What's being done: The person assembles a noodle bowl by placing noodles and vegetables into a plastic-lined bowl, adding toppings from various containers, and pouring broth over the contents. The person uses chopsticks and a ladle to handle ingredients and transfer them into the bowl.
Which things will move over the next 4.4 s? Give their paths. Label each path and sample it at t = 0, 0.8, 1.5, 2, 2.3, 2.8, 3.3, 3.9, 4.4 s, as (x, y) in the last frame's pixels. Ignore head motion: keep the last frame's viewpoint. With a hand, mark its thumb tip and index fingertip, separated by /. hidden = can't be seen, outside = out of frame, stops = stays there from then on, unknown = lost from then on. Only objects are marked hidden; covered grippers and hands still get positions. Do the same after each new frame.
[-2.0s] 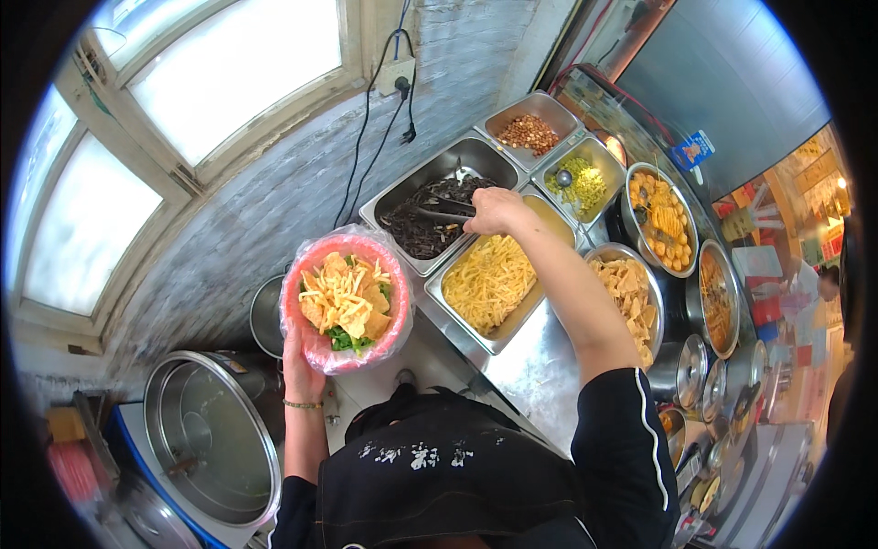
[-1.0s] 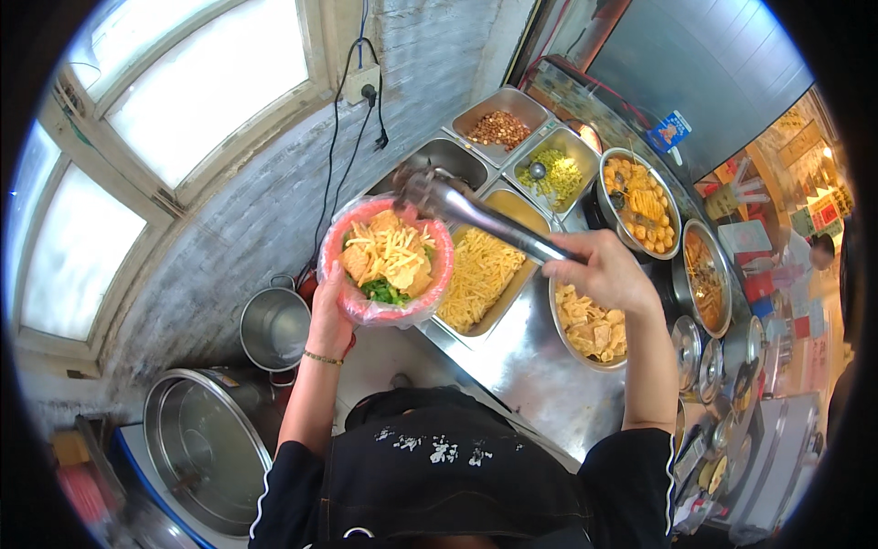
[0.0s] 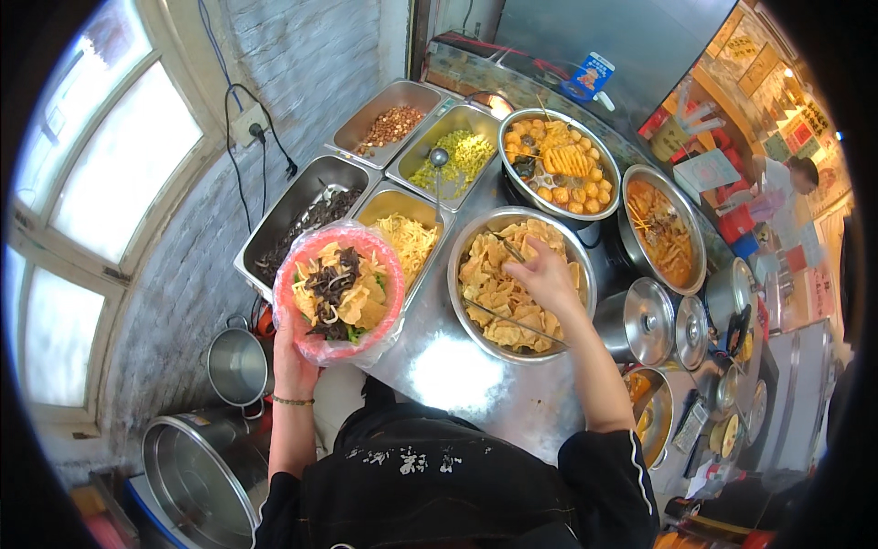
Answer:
pink plastic-lined bowl: (339, 292) (321, 236) (350, 210) (339, 200) (317, 206) (325, 200) (337, 197) (272, 328) (260, 496)
metal tongs: (514, 291) (415, 177) (415, 177) (415, 177) (415, 177) (415, 177) (415, 177) (415, 177) hidden
small steel serving ladle: (439, 178) (461, 154) (467, 177) (396, 129) (395, 138) (404, 139) (348, 121) hidden hidden
left hand: (285, 308)/(307, 286) (271, 239)/(297, 229) (309, 207)/(331, 203) (297, 198)/(317, 195) (273, 208)/(293, 203) (286, 198)/(305, 193) (294, 201)/(317, 195) (228, 361)/(246, 330) (251, 529)/(249, 503)
right hand: (507, 270)/(528, 244) (463, 172)/(464, 165) (517, 172)/(508, 180) (428, 153)/(421, 144) (396, 147)/(396, 146) (443, 125)/(437, 132) (440, 173)/(433, 163) (499, 198)/(501, 192) (284, 351)/(286, 346)

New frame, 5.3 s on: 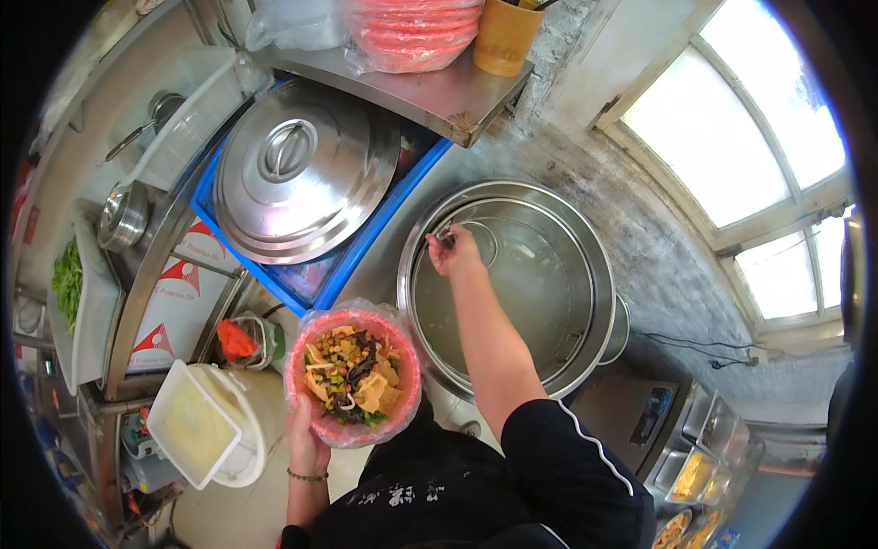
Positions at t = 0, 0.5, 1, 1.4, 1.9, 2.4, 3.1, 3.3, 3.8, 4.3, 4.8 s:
pink plastic-lined bowl: (353, 375) (386, 353) (421, 365) (448, 375) (465, 355) (527, 328) (518, 371) (488, 366) (289, 324) (167, 330) (169, 338)
wooden-handled noodle strainer: (469, 247) (495, 276) (585, 261) (561, 311) (583, 289) (602, 246) (611, 219) (569, 244) (313, 177) (164, 110) (186, 100)
large steel pot lid: (302, 167) (302, 167) (302, 167) (302, 167) (302, 167) (302, 167) (302, 167) (302, 167) (302, 167) (302, 167) (272, 173)
left hand: (301, 391)/(312, 367) (332, 359)/(352, 342) (365, 368)/(385, 347) (402, 375)/(416, 358) (425, 352)/(437, 337) (473, 331)/(495, 306) (457, 388)/(480, 355) (424, 386)/(448, 352) (236, 350)/(260, 319) (145, 357)/(159, 338) (147, 369)/(162, 350)
right hand: (449, 223)/(440, 231) (523, 332)/(524, 334) (578, 406)/(578, 391) (559, 400)/(559, 402) (579, 416)/(578, 412) (589, 432)/(602, 418) (596, 430)/(607, 415) (581, 439)/(590, 423) (416, 383)/(418, 362) (163, 159)/(169, 165) (255, 146)/(275, 132)

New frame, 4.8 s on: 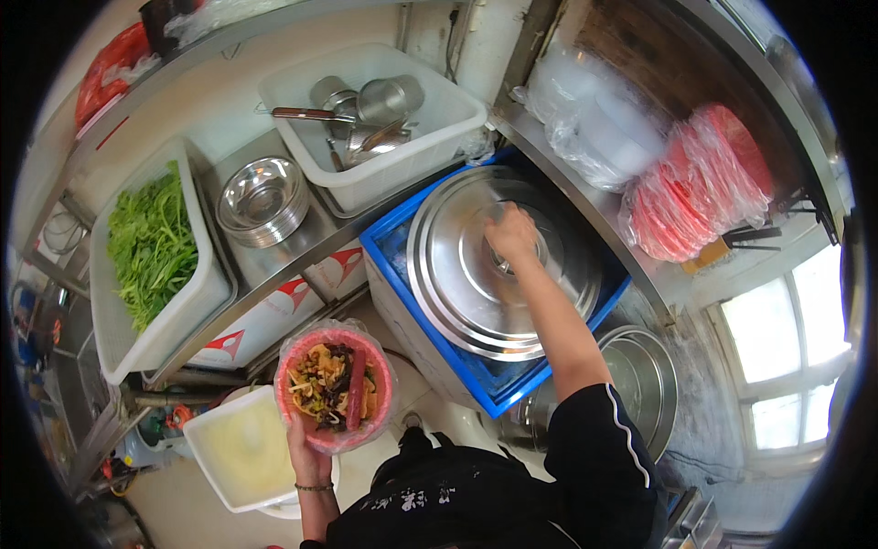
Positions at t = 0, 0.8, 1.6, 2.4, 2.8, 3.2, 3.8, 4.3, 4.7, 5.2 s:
pink plastic-lined bowl: (333, 386) (420, 419) (655, 453) outside hidden hidden hidden hidden hidden hidden
large steel pot lid: (505, 258) (571, 362) (632, 425) (653, 439) (653, 439) (653, 439) hidden hidden hidden hidden
left hand: (294, 415)/(308, 392) (348, 436)/(365, 404) (620, 441)/(614, 424) (715, 525)/(699, 537) unknown
right hand: (487, 219)/(506, 214) (587, 360)/(587, 360) (641, 424)/(641, 421) outside unknown

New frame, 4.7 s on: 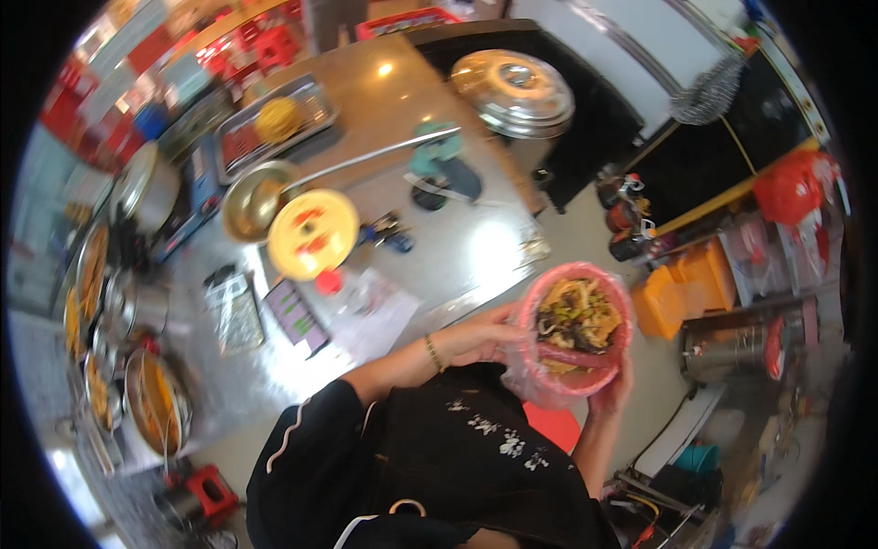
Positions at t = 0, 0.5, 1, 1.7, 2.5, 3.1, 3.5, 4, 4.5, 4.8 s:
pink plastic-lined bowl: (576, 329) (624, 221) (572, 126) (417, 85) (424, 94) stops
shiny steel stockpot lid: (512, 91) (512, 91) (512, 91) (512, 91) (534, 81) (553, 64) (560, 73) stops
long steel soup ladle: (343, 165) (343, 165) (343, 165) (343, 165) (343, 165) (343, 165) (343, 165) (367, 188) (363, 143) (398, 122)
yellow floral enamel lid: (313, 233) (313, 233) (313, 233) (313, 233) (313, 233) (313, 233) (313, 233) (313, 233) (313, 233) (342, 250)
left hand: (528, 330)/(541, 307) (603, 225)/(596, 211) (549, 144)/(542, 140) (412, 106)/(403, 106) (541, 159)/(534, 162) (563, 175)/(557, 179) (559, 177)/(553, 182) (546, 245)/(539, 249) (390, 239)/(373, 247) (343, 241)/(328, 244)
right hand: (626, 349)/(613, 320) (658, 225)/(645, 215) (638, 156)/(624, 153) (568, 121)/(565, 127) (531, 92)/(523, 83) (548, 63)/(546, 59) (531, 69)/(525, 68) (456, 160)/(445, 157) (478, 140)/(478, 139) (506, 128)/(510, 127)

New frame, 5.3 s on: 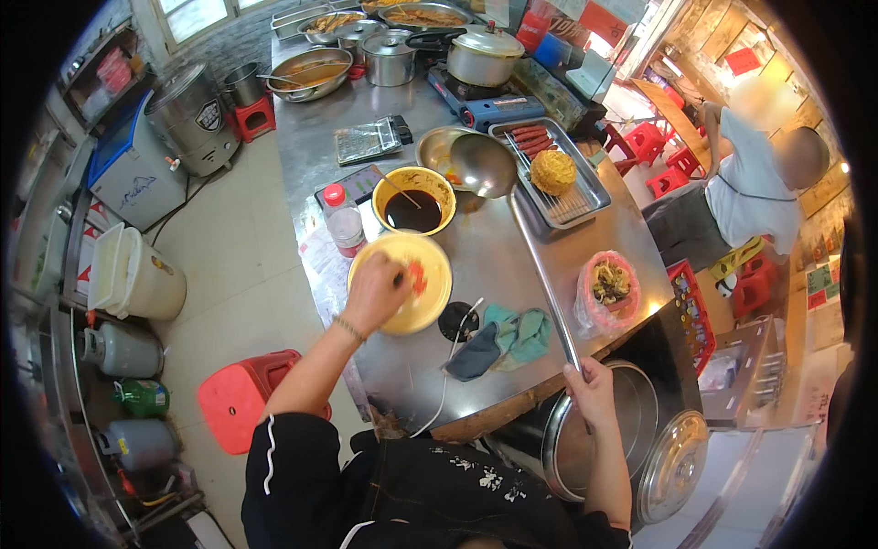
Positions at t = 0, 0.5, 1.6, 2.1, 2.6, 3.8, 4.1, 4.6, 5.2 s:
long steel soup ladle: (527, 240) (479, 249) (493, 243) (486, 256) (482, 272) (475, 298) (482, 306) (510, 319) (625, 398)
yellow floral enamel lid: (401, 281) (381, 342) (380, 350) (380, 350) (380, 350) (375, 353) (374, 355) (402, 316) (414, 222)
yellow enamel sauce pot: (414, 205) (414, 205) (414, 216) (417, 219) (416, 220) (415, 236) stops
left hand: (406, 276)/(401, 276) (397, 303)/(389, 299) (400, 244)/(400, 246) (399, 246)/(398, 248) (398, 247)/(398, 248) (383, 335)/(375, 326) (381, 356)/(377, 348) (400, 307)/(394, 306) (419, 211)/(413, 204)
right hand: (565, 367)/(565, 372) (559, 334)/(562, 323) (580, 295)/(579, 287) (575, 310)/(581, 316) (560, 335)/(560, 344) (516, 381)/(518, 381) (522, 380)/(516, 376) (556, 397)/(537, 390) (594, 486)/(618, 457)

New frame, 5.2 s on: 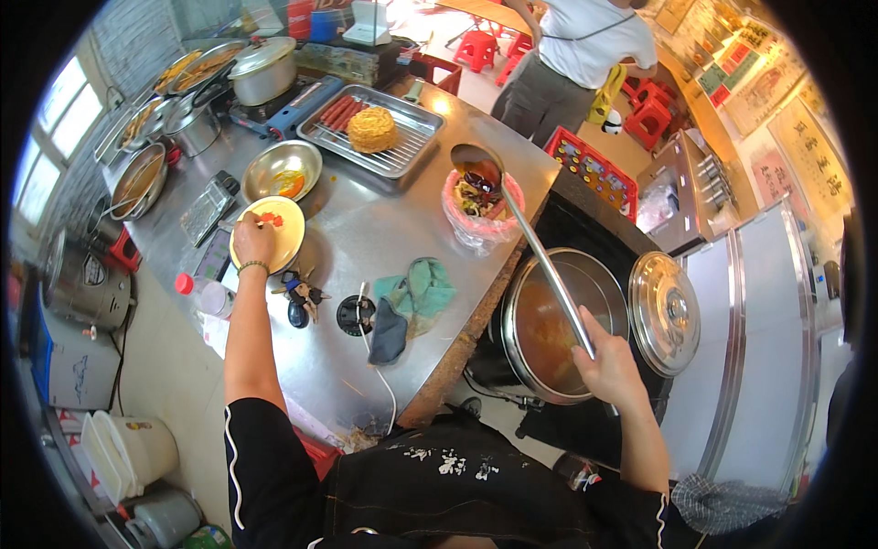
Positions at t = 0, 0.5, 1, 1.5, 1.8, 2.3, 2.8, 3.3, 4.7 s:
long steel soup ladle: (531, 244) (537, 258) (549, 265) (565, 278) (616, 347) (578, 355) (589, 379) (618, 360) (592, 268)
left hand: (264, 223)/(258, 221) (298, 272)/(288, 263) (396, 304)/(389, 296) (395, 302)/(389, 291) (393, 303)/(386, 290) (395, 302)/(387, 288) (394, 301)/(387, 290) (400, 300)/(387, 294) (405, 301)/(393, 295)
right hand: (580, 350)/(582, 307) (579, 362)/(576, 320) (582, 358)/(582, 320) (590, 367)/(596, 327) (624, 414)/(625, 383) (573, 382)/(573, 370) (599, 425)/(594, 405) (643, 425)/(634, 398) (619, 360)/(623, 316)

